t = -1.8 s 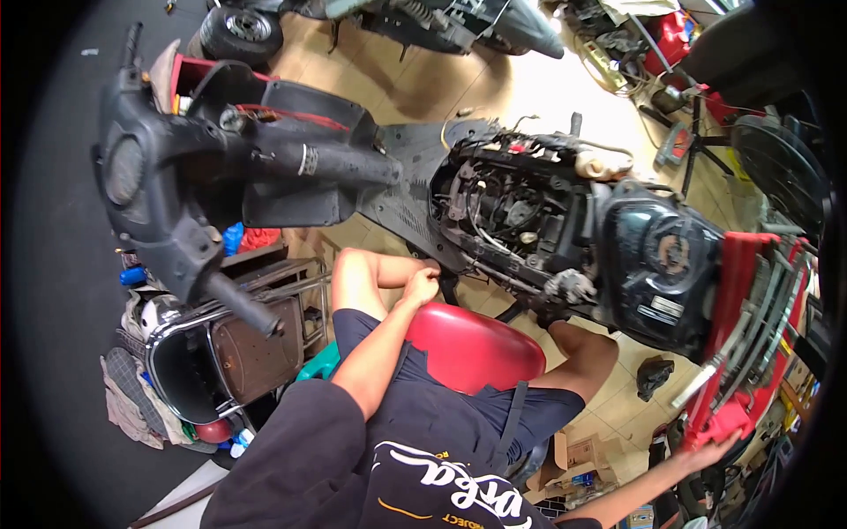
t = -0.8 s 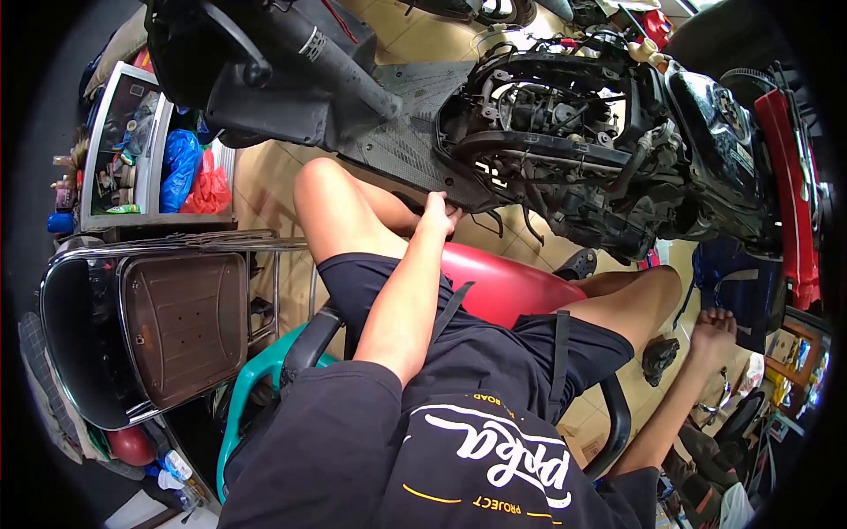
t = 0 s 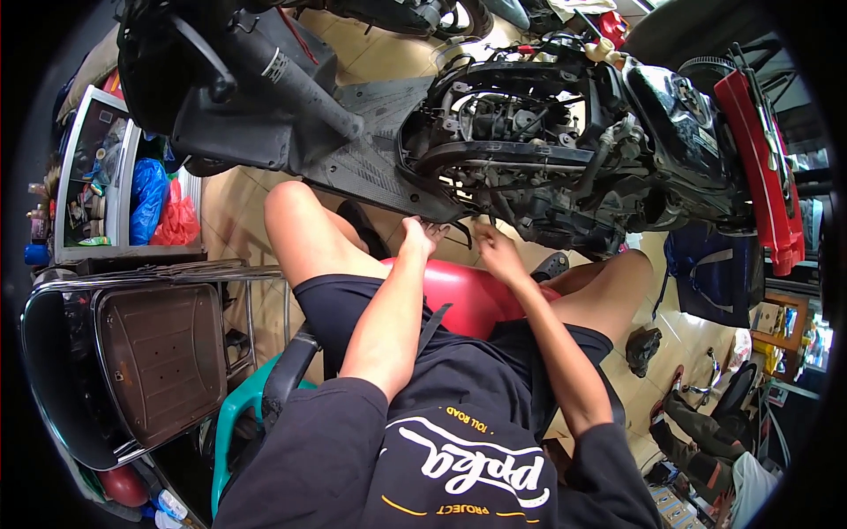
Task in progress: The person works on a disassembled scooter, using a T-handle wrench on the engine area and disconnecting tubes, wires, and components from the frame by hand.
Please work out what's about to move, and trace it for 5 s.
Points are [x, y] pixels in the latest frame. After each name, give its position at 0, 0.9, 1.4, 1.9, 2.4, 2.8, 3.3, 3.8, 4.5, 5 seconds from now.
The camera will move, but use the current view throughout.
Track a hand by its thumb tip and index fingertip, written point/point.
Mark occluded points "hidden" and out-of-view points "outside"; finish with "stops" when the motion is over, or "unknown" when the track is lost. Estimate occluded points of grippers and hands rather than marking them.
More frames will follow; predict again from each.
black rubber hose: [474, 227] [458, 228] [453, 222] [454, 220] [440, 211] [426, 181] [461, 222] [493, 244] [536, 195] [520, 188]
left hand: [420, 212]/[435, 208] [414, 221]/[420, 220] [412, 221]/[414, 218] [420, 223]/[410, 218] [407, 174]/[408, 184] [393, 144]/[396, 147] [463, 144]/[466, 135] [488, 204]/[496, 220] [485, 194]/[482, 184] [471, 189]/[469, 184]
right hand: [484, 237]/[482, 226] [457, 219]/[466, 209] [448, 227]/[460, 216] [456, 216]/[461, 212] [456, 228]/[462, 214] [462, 214]/[470, 202] [487, 227]/[472, 230] [501, 244]/[506, 221] [543, 202]/[542, 195] [529, 196]/[531, 194]

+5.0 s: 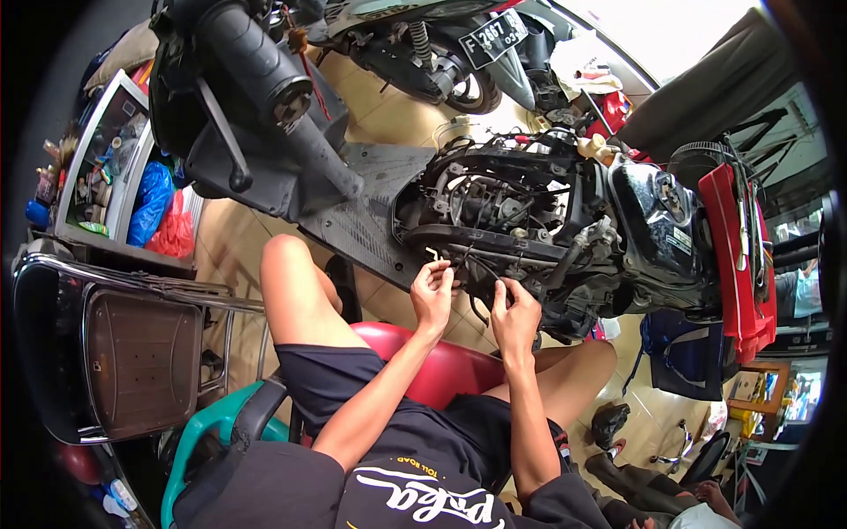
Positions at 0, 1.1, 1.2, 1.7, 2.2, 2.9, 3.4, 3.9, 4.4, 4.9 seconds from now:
black rubber hose: [494, 276] [472, 266] [475, 266] [468, 258] stops
left hand: [450, 269]/[449, 263] [450, 242]/[456, 251] [418, 250]/[423, 252] [395, 276]/[404, 277] [392, 276]/[401, 279] [399, 282]/[406, 280] [359, 291]/[369, 266] [250, 360]/[247, 345] [239, 351]/[247, 344] [235, 348]/[246, 346]
right hand: [502, 284]/[504, 280] [474, 276]/[488, 264] [476, 285]/[497, 267] [452, 312]/[457, 298] [435, 282]/[449, 271] [444, 275]/[454, 271] [441, 274]/[447, 270] [417, 289]/[413, 270] [407, 286]/[401, 266] [410, 286]/[404, 268]

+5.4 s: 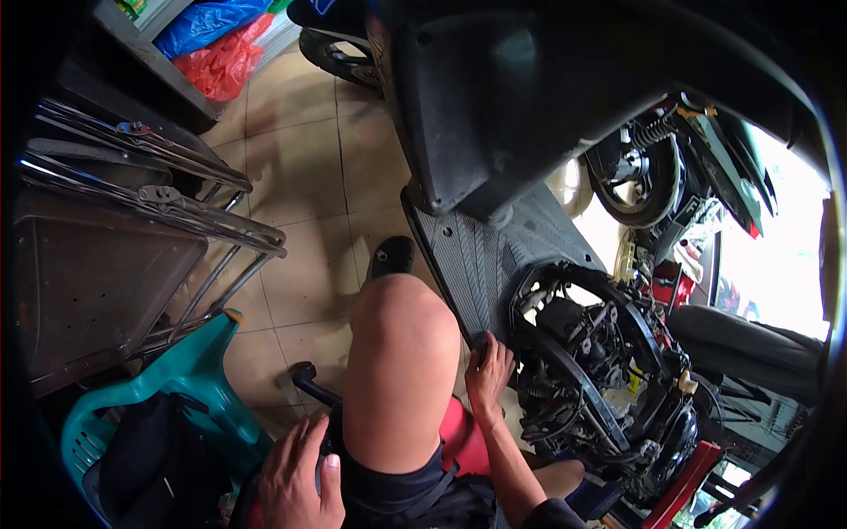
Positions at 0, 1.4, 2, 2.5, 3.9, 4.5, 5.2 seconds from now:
T-handle wrench with large socket: hidden hidden hidden hidden [696, 459] [718, 509] [715, 490]
left hand: [334, 457]/[325, 423] [336, 466]/[327, 433] [445, 493]/[450, 465] [491, 344]/[495, 338] [461, 322]/[465, 313] [647, 464]/[657, 453] [652, 523]/[652, 514]
right hand: [479, 353]/[490, 333] [488, 351]/[488, 341] [550, 465]/[551, 448] outside/[678, 526] [711, 448]/[710, 451] unknown

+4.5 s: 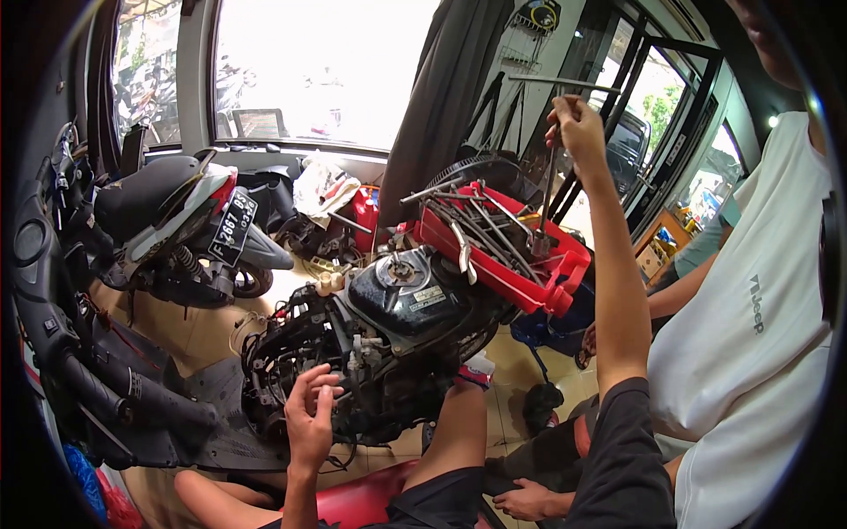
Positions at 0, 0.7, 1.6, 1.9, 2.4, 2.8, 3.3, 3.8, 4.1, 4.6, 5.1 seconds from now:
T-handle wrench with large socket: [552, 161] [307, 318] [297, 349] [296, 352] [278, 358] [293, 356] [315, 344] [466, 229] [550, 173] [552, 189] [486, 239]
left hand: [328, 387]/[329, 367] [316, 433]/[346, 411] [291, 452]/[336, 437] [299, 460]/[345, 454] [296, 473]/[340, 471] [299, 479]/[342, 476] [331, 453]/[359, 447] [315, 453]/[320, 436] [280, 454]/[284, 443] [292, 456]/[291, 445] [283, 466]/[282, 456]
right hand: [557, 99]/[553, 106] [296, 187]/[292, 201] [280, 230]/[298, 232] [278, 251]/[290, 255] [276, 311]/[272, 290] unknown

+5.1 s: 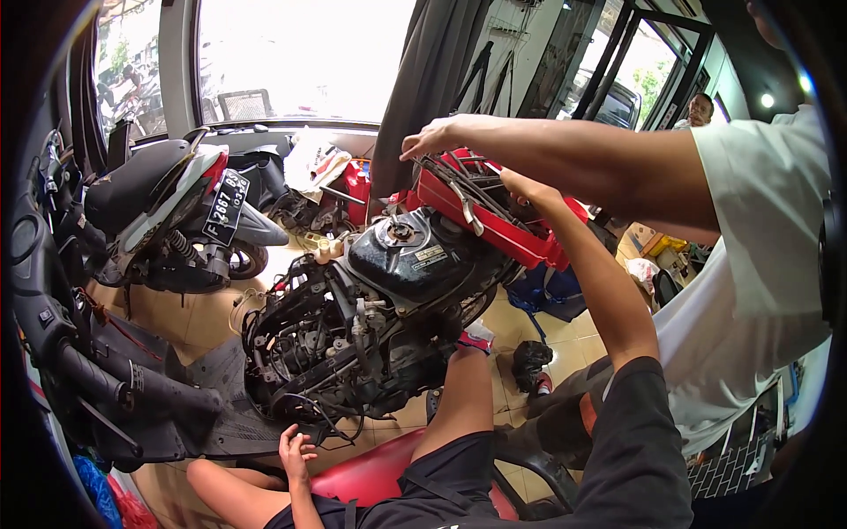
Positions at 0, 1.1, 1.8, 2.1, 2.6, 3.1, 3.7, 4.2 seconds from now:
slim T-handle wrench: hidden [565, 203] [565, 203] [563, 201] [569, 202] [622, 105] [609, 136] [571, 155]
left hand: [302, 432]/[301, 422] [318, 416]/[318, 408] [310, 419]/[310, 411] [312, 420]/[312, 412] [314, 421]/[313, 414] [316, 419]/[315, 413] [323, 421]/[320, 416] [331, 427]/[326, 424]
right hand: [507, 181]/[499, 167] [566, 174]/[562, 168] [589, 180]/[587, 176] [582, 207]/[586, 214] [586, 205]/[590, 214] [631, 131]/[625, 125] [535, 204]/[519, 188] [666, 284]/[655, 265]

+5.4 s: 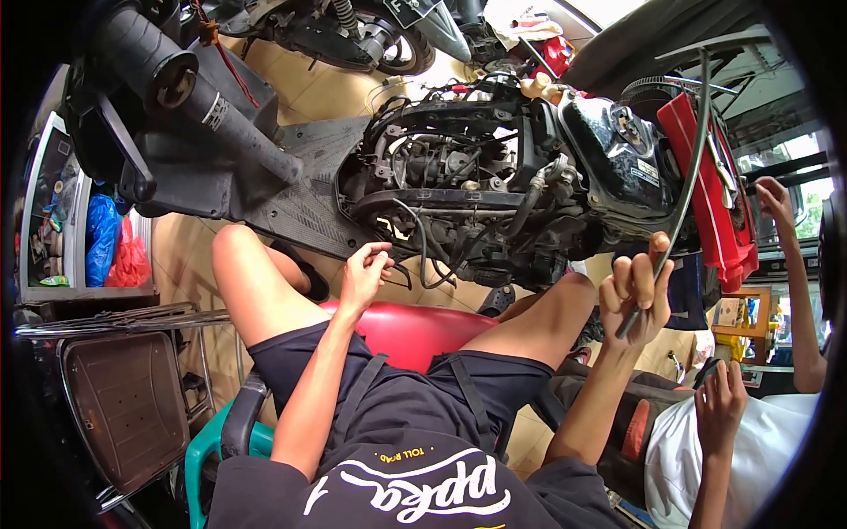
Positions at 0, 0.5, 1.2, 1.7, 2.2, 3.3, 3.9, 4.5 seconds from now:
slim T-handle wrench: [686, 198] [613, 194] [587, 129] [574, 125] [575, 137] [527, 106] [554, 117] [550, 124]
left hand: [385, 254]/[391, 246] [390, 258]/[393, 249] [397, 254]/[400, 246] [397, 255]/[400, 243] [378, 226]/[377, 217] [507, 162]/[510, 158] [448, 167]/[472, 146] [526, 163]/[526, 152]
right hand: [674, 262]/[663, 240] [633, 199]/[598, 201] [572, 104]/[569, 143] [558, 101]/[558, 143] [565, 109]/[554, 142] [536, 107]/[534, 106] [546, 117]/[549, 120] [539, 123]/[550, 128]

